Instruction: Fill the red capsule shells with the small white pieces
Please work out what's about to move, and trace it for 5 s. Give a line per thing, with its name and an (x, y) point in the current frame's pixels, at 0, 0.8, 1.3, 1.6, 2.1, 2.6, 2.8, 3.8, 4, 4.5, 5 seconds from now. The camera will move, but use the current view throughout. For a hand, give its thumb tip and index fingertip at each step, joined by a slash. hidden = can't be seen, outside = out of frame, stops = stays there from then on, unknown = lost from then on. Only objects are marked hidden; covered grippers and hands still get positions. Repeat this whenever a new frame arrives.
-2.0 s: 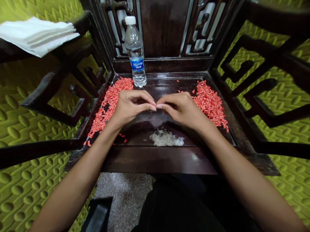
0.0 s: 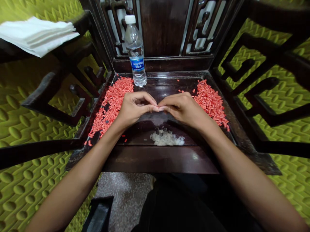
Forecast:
red capsule shell: (158, 107) (156, 102) (156, 102) (157, 102) (156, 102) (156, 102) (156, 102) (190, 90) hidden hidden hidden
left hand: (164, 110)/(155, 108) (159, 101)/(151, 101) (159, 101)/(152, 101) (159, 101)/(153, 101) (159, 100)/(153, 101) (159, 100)/(151, 101) (160, 102)/(151, 101) (144, 104)/(143, 103) (145, 106)/(144, 105) (147, 97)/(148, 99) (150, 98)/(154, 99)
right hand: (155, 110)/(156, 113) (156, 103)/(158, 104) (156, 103)/(158, 106) (158, 102)/(159, 107) (154, 103)/(156, 107) (154, 100)/(156, 106) (153, 103)/(157, 108) (192, 92)/(190, 92) (209, 90)/(207, 88) (156, 128)/(156, 127) (160, 134)/(155, 130)

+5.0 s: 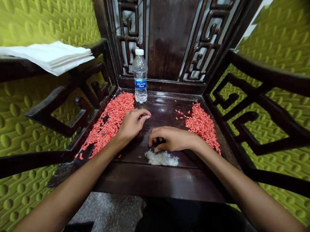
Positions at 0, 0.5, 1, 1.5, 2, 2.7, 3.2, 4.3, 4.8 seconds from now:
red capsule shell: (150, 116) (157, 120) (157, 119) (161, 122) (160, 121) (160, 120) (160, 122) (173, 114) hidden
small white piece: hidden hidden (153, 137) (164, 120) (162, 120) hidden hidden hidden hidden
left hand: (149, 116)/(152, 117) (158, 118)/(158, 118) (158, 118)/(156, 116) (162, 123)/(159, 121) (162, 123)/(158, 120) (161, 120)/(158, 121) (161, 121)/(158, 122) (138, 110)/(140, 109) (131, 118)/(130, 120)
right hand: (155, 152)/(150, 148) (150, 153)/(151, 155) (152, 136)/(153, 139) (162, 120)/(166, 119) (157, 121)/(162, 122) (161, 120)/(162, 122) (162, 121)/(162, 125) (173, 115)/(173, 116) (198, 113)/(195, 109)

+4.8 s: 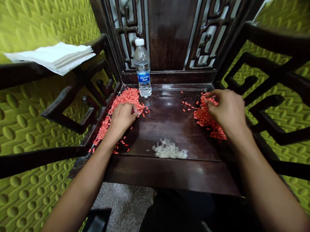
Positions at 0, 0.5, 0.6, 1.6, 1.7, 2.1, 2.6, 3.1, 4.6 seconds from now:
red capsule shell: hidden hidden hidden (147, 110) (149, 111) (155, 113) (158, 114) (162, 115) (164, 116)
small white piece: hidden hidden hidden hidden hidden hidden (161, 126) (167, 113) (165, 117)
left hand: (137, 113)/(136, 115) (143, 116)/(136, 118) (142, 116)/(137, 119) (147, 109)/(145, 111) (149, 110)/(148, 112) (158, 111)/(156, 113) (161, 112)/(157, 112) (163, 115)/(160, 112) (166, 119)/(163, 116)
right hand: (207, 102)/(204, 99) (160, 150)/(159, 144) (161, 150)/(160, 144) (159, 137)/(158, 141) (158, 138)/(159, 143) (159, 136)/(159, 142) (159, 125)/(162, 130) (164, 112)/(168, 114) (162, 118)/(164, 114)

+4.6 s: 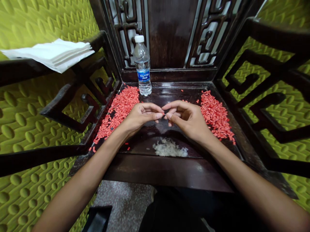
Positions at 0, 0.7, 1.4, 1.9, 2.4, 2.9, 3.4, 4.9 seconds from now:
left hand: (166, 117)/(163, 114) (167, 119)/(164, 115) (167, 117)/(163, 113) (167, 117)/(163, 114) (168, 118)/(165, 114) (168, 115)/(163, 112) (168, 116)/(163, 111) (141, 112)/(141, 114)
right hand: (162, 117)/(164, 112) (161, 118)/(164, 112) (162, 114)/(168, 114) (161, 114)/(168, 116) (161, 114)/(168, 116) (163, 111)/(168, 113) (161, 115)/(166, 114) (163, 142)/(163, 144)

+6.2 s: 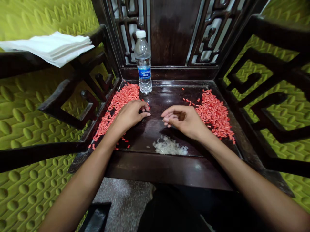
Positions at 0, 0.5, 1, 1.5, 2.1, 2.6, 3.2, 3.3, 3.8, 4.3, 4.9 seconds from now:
red capsule shell: hidden hidden hidden (153, 112) (164, 114) (165, 112) stops
small white piece: (163, 120) (165, 115) (166, 114) (166, 114) (168, 112) (167, 112) (168, 113) (167, 112) hidden hidden hidden
left hand: (149, 115)/(148, 113) (151, 112)/(154, 108) (147, 109)/(150, 109) (152, 111)/(153, 112) (167, 111)/(165, 112) (168, 112)/(165, 112) stops
right hand: (160, 122)/(163, 119) (162, 116)/(165, 111) (164, 114)/(167, 111) (163, 114)/(167, 111) (170, 113)/(167, 110) (168, 113)/(167, 110) (168, 113)/(166, 111) (167, 112)/(167, 110) (164, 110)/(169, 113) (168, 111)/(171, 116) (164, 112)/(168, 116)

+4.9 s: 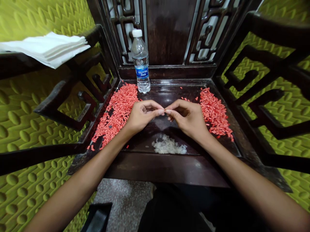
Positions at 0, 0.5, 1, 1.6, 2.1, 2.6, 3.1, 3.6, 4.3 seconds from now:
red capsule shell: (165, 111) (165, 109) (165, 108) (178, 104) hidden hidden hidden hidden hidden
left hand: (168, 112)/(163, 112) (168, 110)/(164, 109) (168, 110)/(163, 109) (145, 92)/(143, 95) (146, 109)/(146, 107) (146, 108)/(147, 110) (148, 108)/(149, 108) (149, 108)/(150, 110) (152, 106)/(153, 106)
right hand: (162, 111)/(166, 115) (165, 110)/(166, 109) (165, 109)/(167, 108) (180, 105)/(178, 106) (206, 104)/(200, 101) (152, 143)/(152, 142) (145, 145)/(145, 147) (155, 147)/(156, 146) (152, 129)/(153, 131)

